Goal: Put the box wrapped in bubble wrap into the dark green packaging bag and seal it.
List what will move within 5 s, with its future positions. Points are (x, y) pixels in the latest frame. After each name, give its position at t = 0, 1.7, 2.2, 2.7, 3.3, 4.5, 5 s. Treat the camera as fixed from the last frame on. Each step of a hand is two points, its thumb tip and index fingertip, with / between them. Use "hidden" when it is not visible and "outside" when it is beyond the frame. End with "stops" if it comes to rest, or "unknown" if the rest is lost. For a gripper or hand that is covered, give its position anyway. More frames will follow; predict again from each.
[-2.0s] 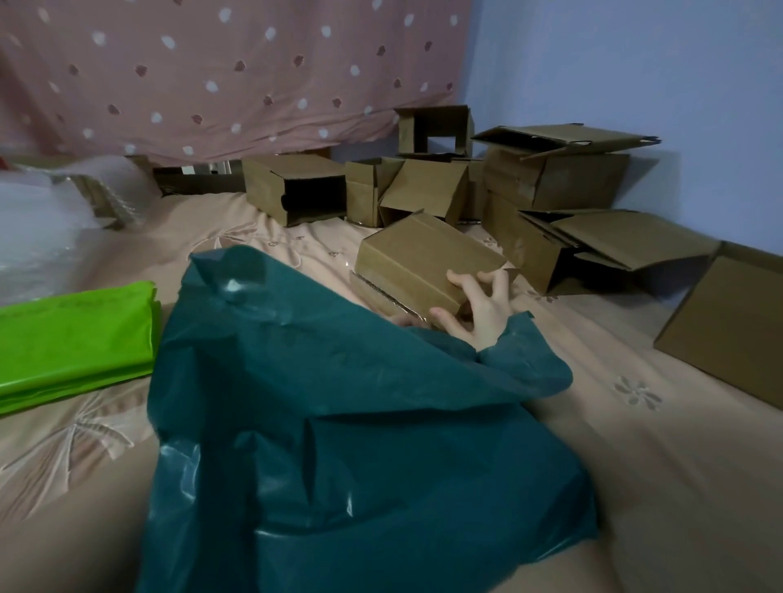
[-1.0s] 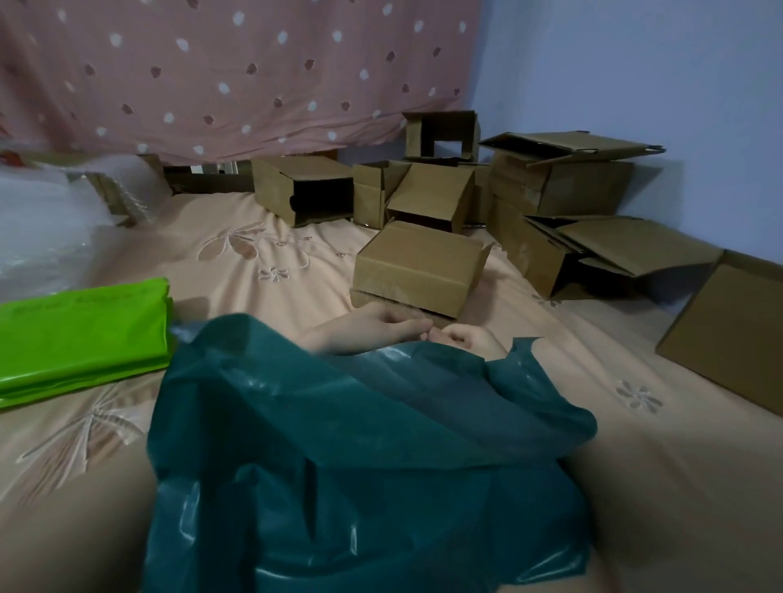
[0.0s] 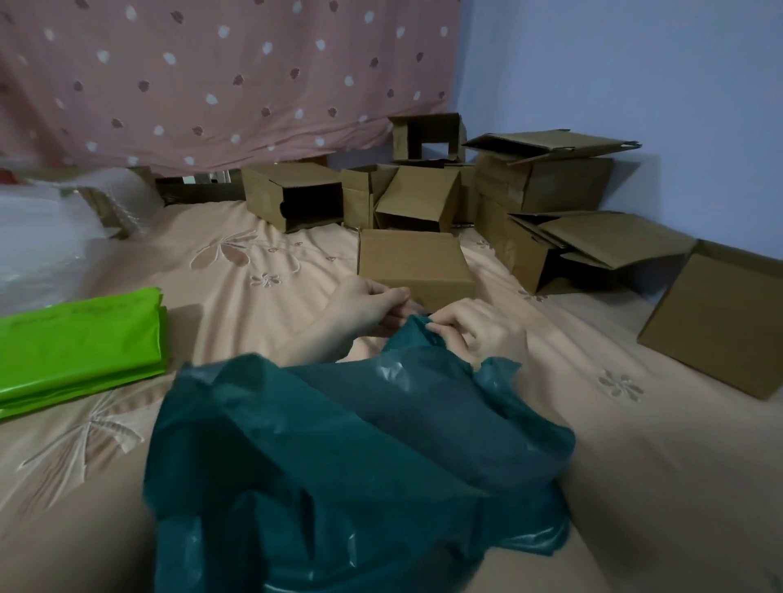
dark green packaging bag: (355, 477) (379, 479) (392, 479) (410, 501) (369, 409) (389, 427) (380, 412)
small closed cardboard box: (414, 269) (391, 231) stops
left hand: (406, 287)/(413, 310) (372, 294)/(381, 256) unknown
right hand: (436, 310)/(438, 325) (455, 300)/(445, 281) (451, 393)/(452, 392) (440, 498)/(431, 409) (404, 389)/(400, 329) (539, 367)/(514, 361) (561, 369)/(547, 363)

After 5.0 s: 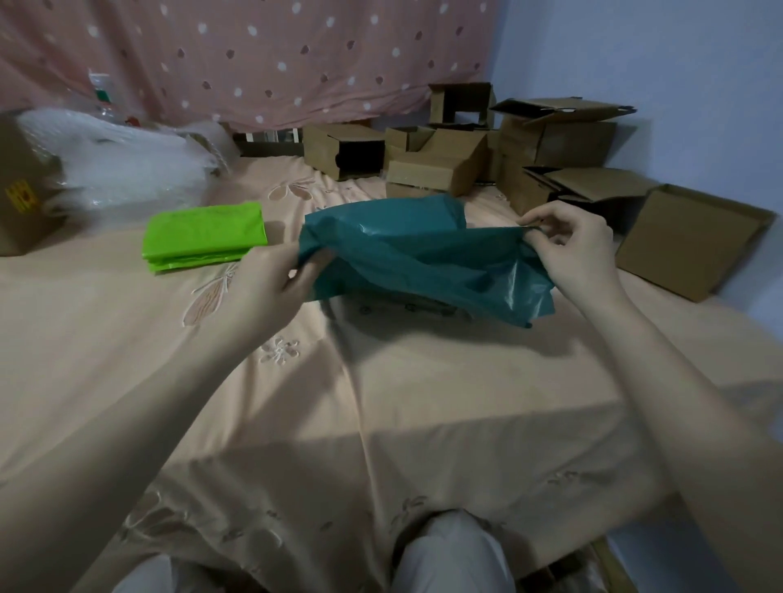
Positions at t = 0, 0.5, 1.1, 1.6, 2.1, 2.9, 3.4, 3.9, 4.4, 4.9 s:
dark green packaging bag: (416, 257) (398, 251) (411, 250) (401, 262) (397, 265) (400, 277) (403, 281) (407, 283) (417, 255) (420, 240)
left hand: (327, 248)/(307, 280) (288, 215)/(273, 259) (274, 220)/(258, 263) (271, 219)/(278, 264) (295, 211)/(287, 241) (326, 213)/(324, 231) (330, 212)/(330, 232) (341, 220)/(335, 234) (344, 185)/(350, 194) (324, 165)/(321, 151)
right hand: (525, 229)/(516, 223) (509, 299)/(503, 242) (546, 227)/(532, 245) (500, 235)/(498, 227) (481, 216)/(483, 208) (463, 209)/(462, 215) (467, 224)/(469, 238) (474, 235)/(473, 237) (505, 185)/(503, 182) (525, 172)/(531, 162)

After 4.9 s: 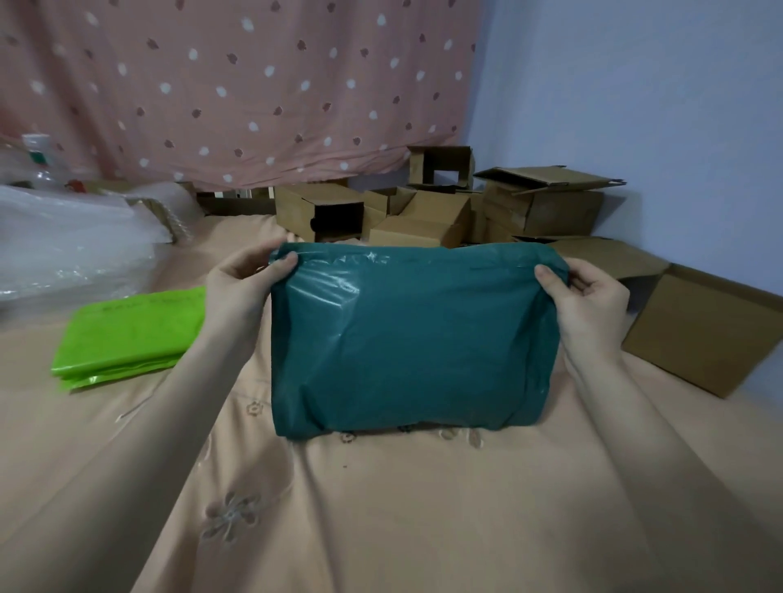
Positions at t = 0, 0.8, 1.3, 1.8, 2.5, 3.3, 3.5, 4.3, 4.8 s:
dark green packaging bag: (414, 340) (419, 356) (414, 356) (414, 361) (417, 359) (410, 347) (410, 334) (399, 343) (395, 352)
left hand: (296, 259)/(291, 244) (430, 249)/(423, 230) (434, 274)/(431, 277) (421, 290)/(413, 278) (336, 277)/(313, 276) (332, 323)/(305, 314) (320, 321)/(313, 310) (290, 311)/(281, 328) (272, 323)/(269, 300)
right hand: (536, 267)/(542, 256) (535, 273)/(551, 249) (501, 265)/(504, 213) (436, 292)/(453, 297) (497, 285)/(522, 293) (500, 346)/(501, 326) (482, 355)/(508, 327) (504, 329)/(500, 336) (507, 344)/(526, 309)

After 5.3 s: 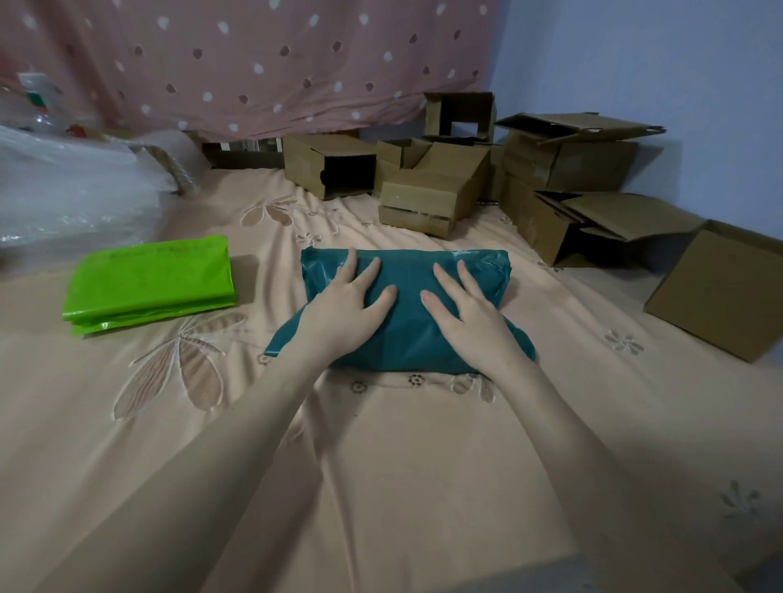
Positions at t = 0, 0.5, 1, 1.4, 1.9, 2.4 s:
dark green packaging bag: (406, 312) (407, 308) (351, 290) (313, 269) stops
left hand: (394, 282)/(379, 250) (341, 272)/(308, 265) (296, 274)/(275, 265) (218, 313)/(214, 252) (174, 289)/(192, 234) (297, 266)/(293, 230)
right hand: (424, 289)/(432, 260) (430, 307)/(464, 259) (366, 307)/(391, 257) (333, 282)/(353, 237) (324, 278)/(343, 234) (323, 264)/(336, 231)

